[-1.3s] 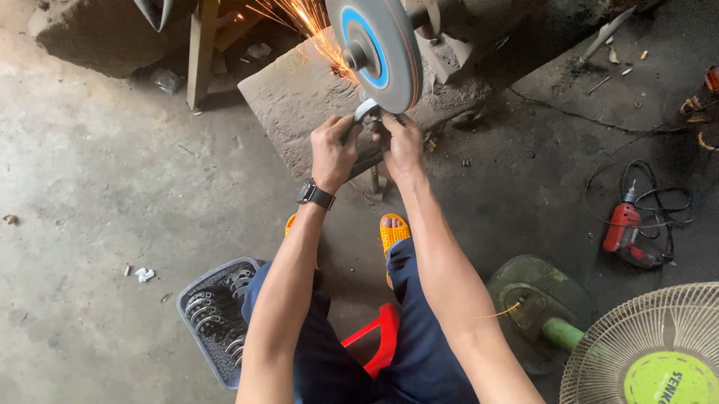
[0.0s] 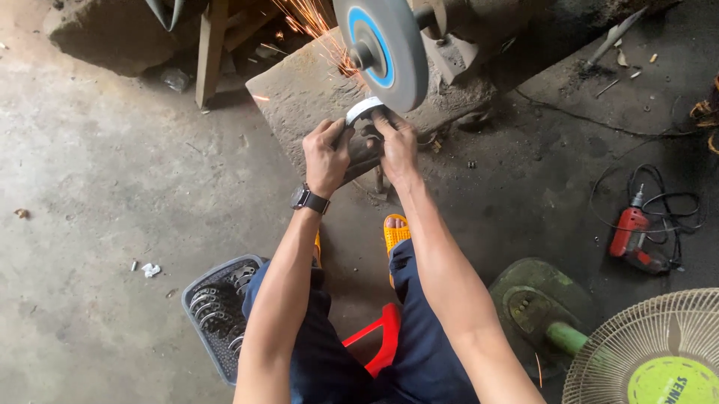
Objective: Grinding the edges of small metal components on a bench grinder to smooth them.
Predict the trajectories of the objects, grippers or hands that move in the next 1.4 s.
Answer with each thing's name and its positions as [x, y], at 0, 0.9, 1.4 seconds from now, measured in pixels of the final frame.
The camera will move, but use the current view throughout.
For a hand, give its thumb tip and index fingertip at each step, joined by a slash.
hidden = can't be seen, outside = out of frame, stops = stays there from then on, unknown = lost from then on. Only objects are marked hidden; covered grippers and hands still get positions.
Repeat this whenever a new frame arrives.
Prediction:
curved metal component: [362, 108] [385, 116] [377, 117]
left hand: [350, 129]/[351, 131] [382, 134]/[381, 138] [375, 141]/[369, 155]
right hand: [374, 112]/[369, 112] [400, 110]/[399, 112] [390, 113]/[389, 122]

